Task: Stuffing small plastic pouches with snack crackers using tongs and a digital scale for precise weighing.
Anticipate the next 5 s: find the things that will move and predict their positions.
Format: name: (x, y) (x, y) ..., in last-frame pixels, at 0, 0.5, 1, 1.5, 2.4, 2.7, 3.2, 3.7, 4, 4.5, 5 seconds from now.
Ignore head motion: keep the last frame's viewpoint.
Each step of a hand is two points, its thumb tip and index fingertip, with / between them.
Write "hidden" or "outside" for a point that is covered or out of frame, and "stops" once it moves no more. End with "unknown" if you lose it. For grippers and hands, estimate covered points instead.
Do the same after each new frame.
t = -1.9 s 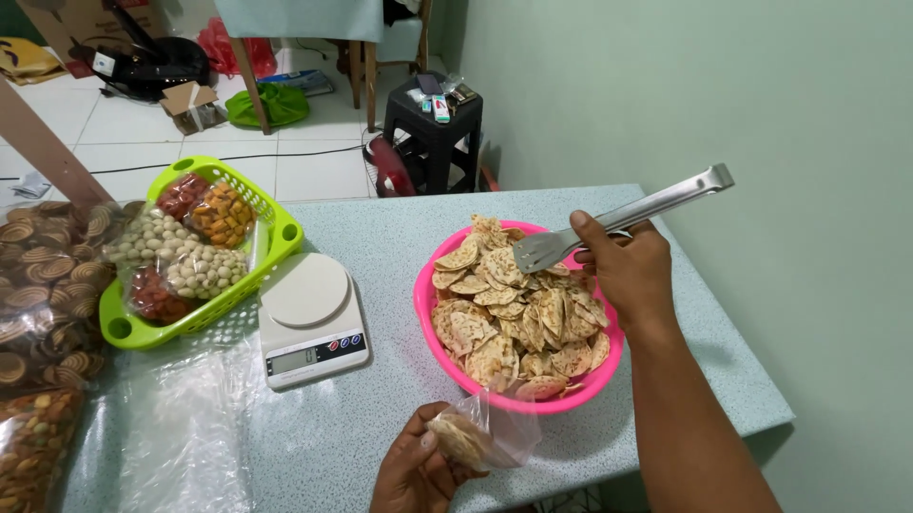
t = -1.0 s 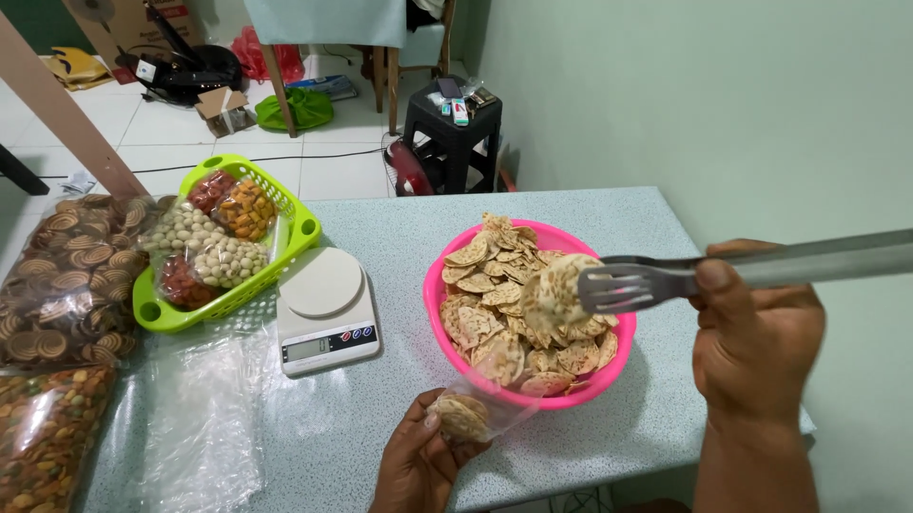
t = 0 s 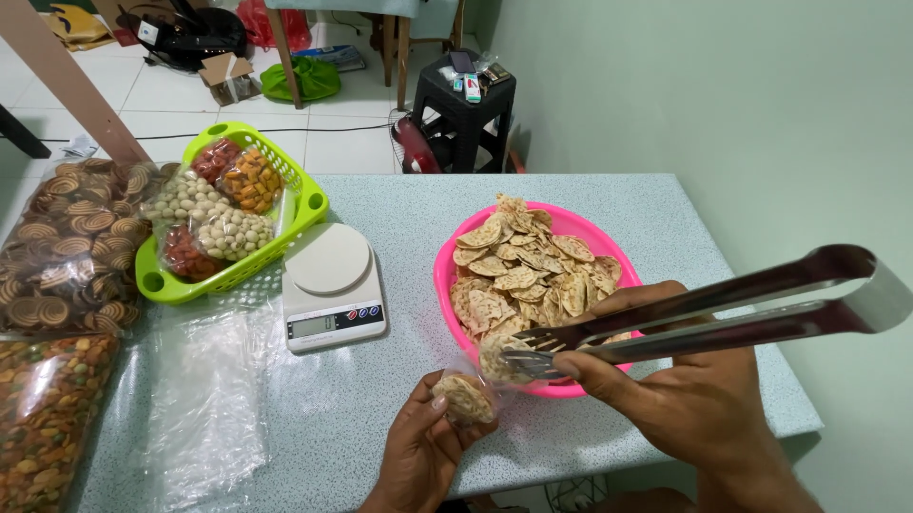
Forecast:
metal tongs: (706, 318) (725, 311) (594, 362) (642, 374) (761, 304) (684, 201) (591, 122) (652, 156) (722, 238) (675, 375) (659, 214)
small clear pouch of crackers: (472, 393) (480, 380) (484, 379) (505, 401) (467, 403) (473, 396) (479, 412) (494, 407) stops
small bunch of round crackers: (505, 356) (491, 371) (492, 372) hidden hidden hidden hidden hidden hidden hidden hidden
left hand: (444, 400)/(454, 380) (442, 398)/(450, 377) (443, 395)/(452, 375) (484, 438)/(491, 390) (496, 440)/(503, 402) (494, 432)/(499, 411) (467, 429)/(486, 404) (476, 430)/(499, 391) (481, 426)/(505, 388) (481, 426)/(506, 388) (481, 425)/(503, 399)
right hand: (565, 363)/(592, 315) (611, 334)/(647, 289) (546, 425)/(528, 394) (569, 452)/(560, 410) (711, 343)/(720, 275) (611, 212)/(634, 186) (550, 141)/(559, 126) (607, 176)/(612, 165) (715, 248)/(707, 219) (602, 422)/(619, 348) (577, 236)/(597, 201)

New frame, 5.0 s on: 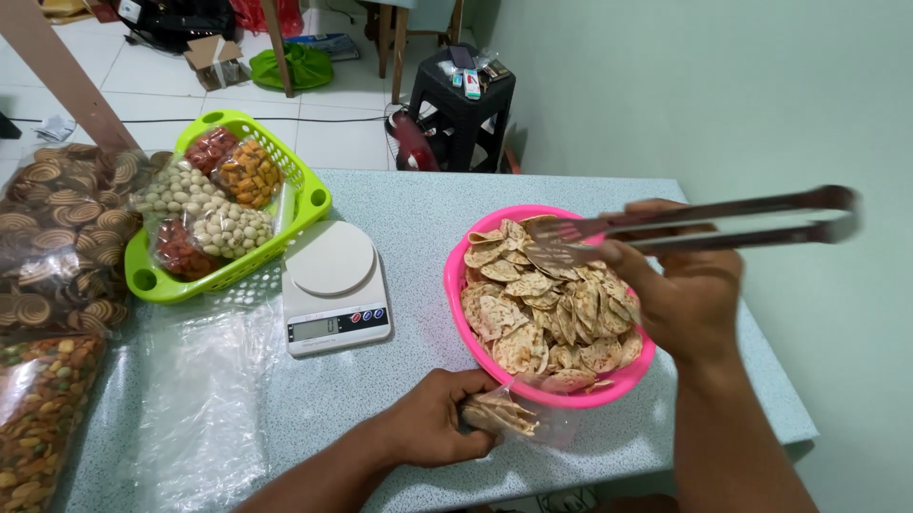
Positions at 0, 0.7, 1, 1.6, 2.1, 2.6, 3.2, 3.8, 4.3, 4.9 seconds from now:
metal tongs: (692, 229) (637, 214) (735, 350) (700, 406) (743, 370) (563, 303) (719, 295) (728, 384) (722, 399) (712, 387)
right hand: (605, 249)/(626, 213) (559, 235)/(574, 212) (752, 382)/(754, 302) (614, 433)/(639, 366) (695, 391)/(749, 323) (501, 308)/(520, 259) (652, 302)/(694, 263) (690, 403)/(714, 346) (676, 415)/(703, 366) (639, 419)/(656, 367)

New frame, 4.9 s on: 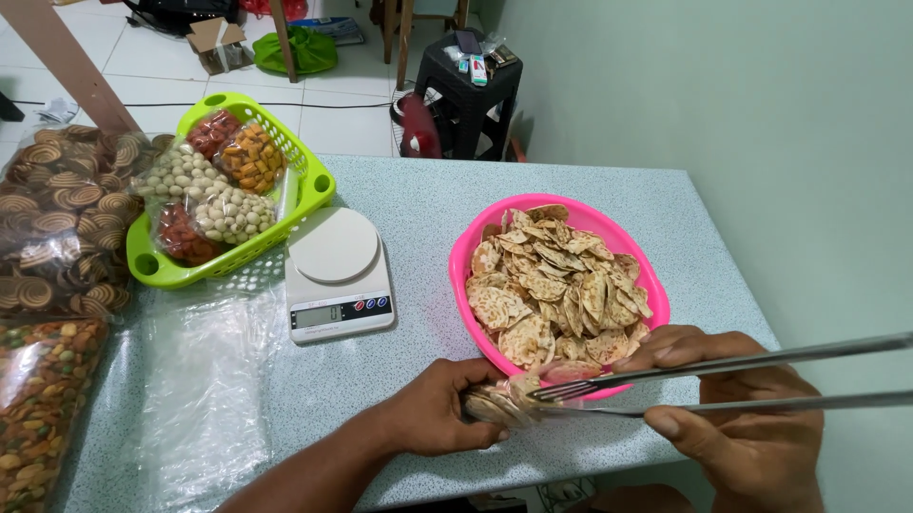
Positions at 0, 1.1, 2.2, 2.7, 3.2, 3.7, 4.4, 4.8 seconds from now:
metal tongs: (728, 386) (738, 387) (812, 423) (581, 413) (596, 422) (607, 494) (697, 415) (697, 408)
small clear pouch of crackers: (508, 402) (517, 406) (510, 398) (515, 401) (532, 421) (531, 505) (341, 261) (329, 232)
left hand: (503, 436)/(518, 399) (502, 437)/(523, 397) (507, 434)/(525, 396) (506, 438)/(515, 404) (515, 439)/(529, 390) outside/(563, 470) (289, 241)/(299, 248) (294, 251)/(291, 256)
right hand: (650, 417)/(669, 364) (686, 419)/(692, 354) (735, 391)/(728, 406) (557, 438)/(542, 385) (564, 453)/(574, 453) outside (712, 386)/(678, 401) (709, 387)/(676, 402)

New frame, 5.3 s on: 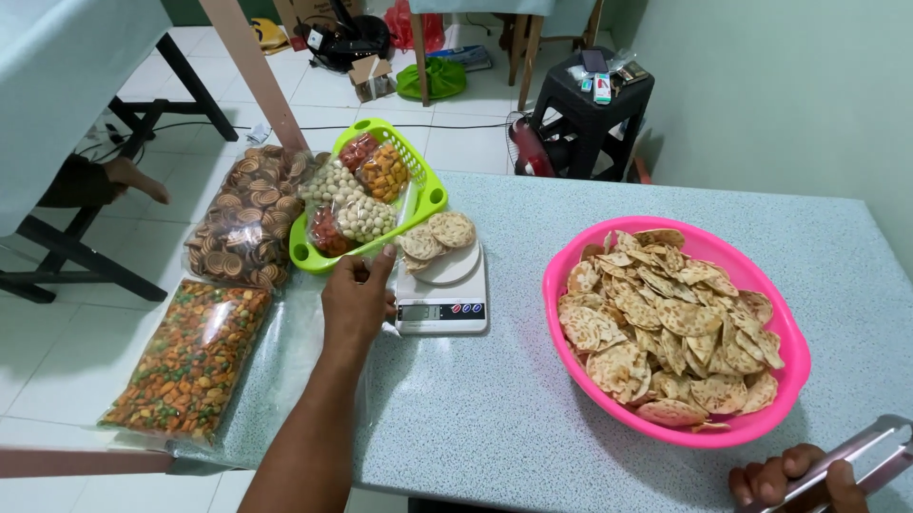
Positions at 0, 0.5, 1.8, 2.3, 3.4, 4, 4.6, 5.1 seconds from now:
metal tongs: (842, 469) (838, 464) (703, 480) (727, 476) (889, 477) (861, 501) outside outside
small clear pouch of crackers: (432, 238) (433, 237) (581, 468) (606, 463) (593, 439) (592, 437) (596, 446) (596, 446)
left hand: (391, 246)/(379, 271) (385, 246)/(383, 277) (587, 448)/(591, 447) outside/(638, 432) (590, 469)/(616, 456) (606, 474)/(621, 440) stops
right hand: (837, 460)/(787, 469) (833, 456)/(784, 464) (636, 504)/(645, 419) (651, 472)/(642, 456) outside/(827, 449) (770, 493)/(796, 464) outside outside/(709, 463)

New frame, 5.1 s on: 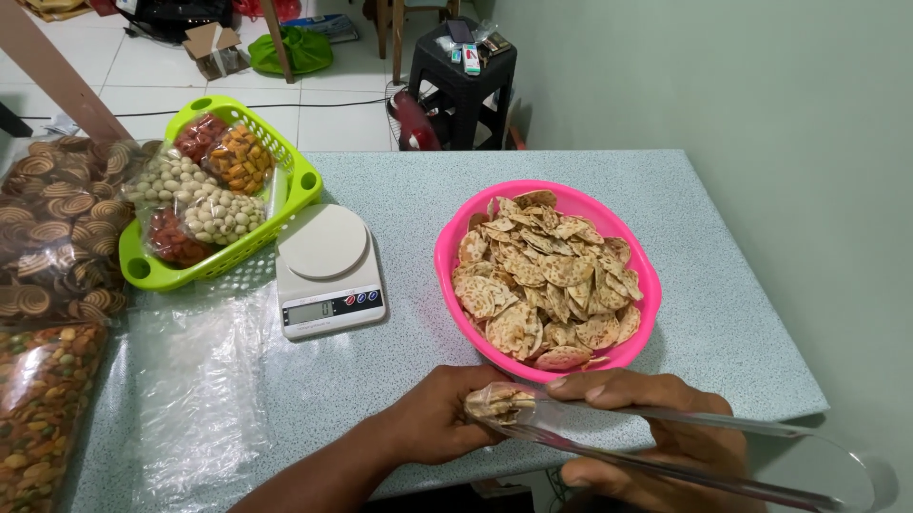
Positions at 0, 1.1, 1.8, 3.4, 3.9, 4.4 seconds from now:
metal tongs: (692, 449) (705, 438) (750, 342) hidden hidden (696, 397)
small clear pouch of crackers: (499, 405) (498, 398) (496, 392) (319, 238) stops
left hand: (509, 434)/(526, 393) (507, 427)/(522, 393) (507, 423)/(525, 381) (279, 236)/(277, 270) (258, 242)/(251, 291) (271, 254)/(270, 275)
right hand: (567, 472)/(590, 397) (581, 458)/(610, 390) (715, 335)/(756, 312) unknown

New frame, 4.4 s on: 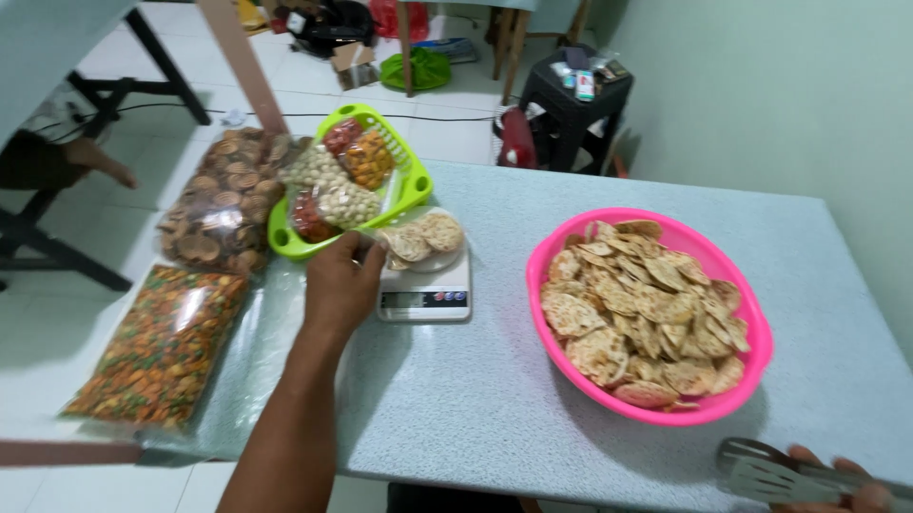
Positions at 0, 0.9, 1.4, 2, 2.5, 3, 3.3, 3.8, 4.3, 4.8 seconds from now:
metal tongs: (799, 480) (697, 458) (717, 447) stops
small clear pouch of crackers: (418, 238) (537, 398) (601, 453) (591, 454) (578, 459) (579, 453) (574, 466) (573, 471) (568, 474) (564, 477)
left hand: (383, 243)/(378, 261) (524, 371)/(537, 369) (606, 470)/(615, 462) (572, 450)/(585, 440) (562, 450)/(568, 445) (556, 443)/(566, 432) (551, 443)/(554, 415) (548, 448)/(539, 380) (537, 443)/(542, 400) (545, 492)/(533, 456)
right hand: (867, 495)/(843, 471) (724, 413)/(759, 398) (609, 497)/(637, 434) (625, 476)/(640, 469) (607, 469)/(603, 456) (621, 470)/(620, 459) (614, 475)/(619, 448) (625, 503)/(640, 469) (563, 510)/(581, 458) (560, 499)/(575, 453)

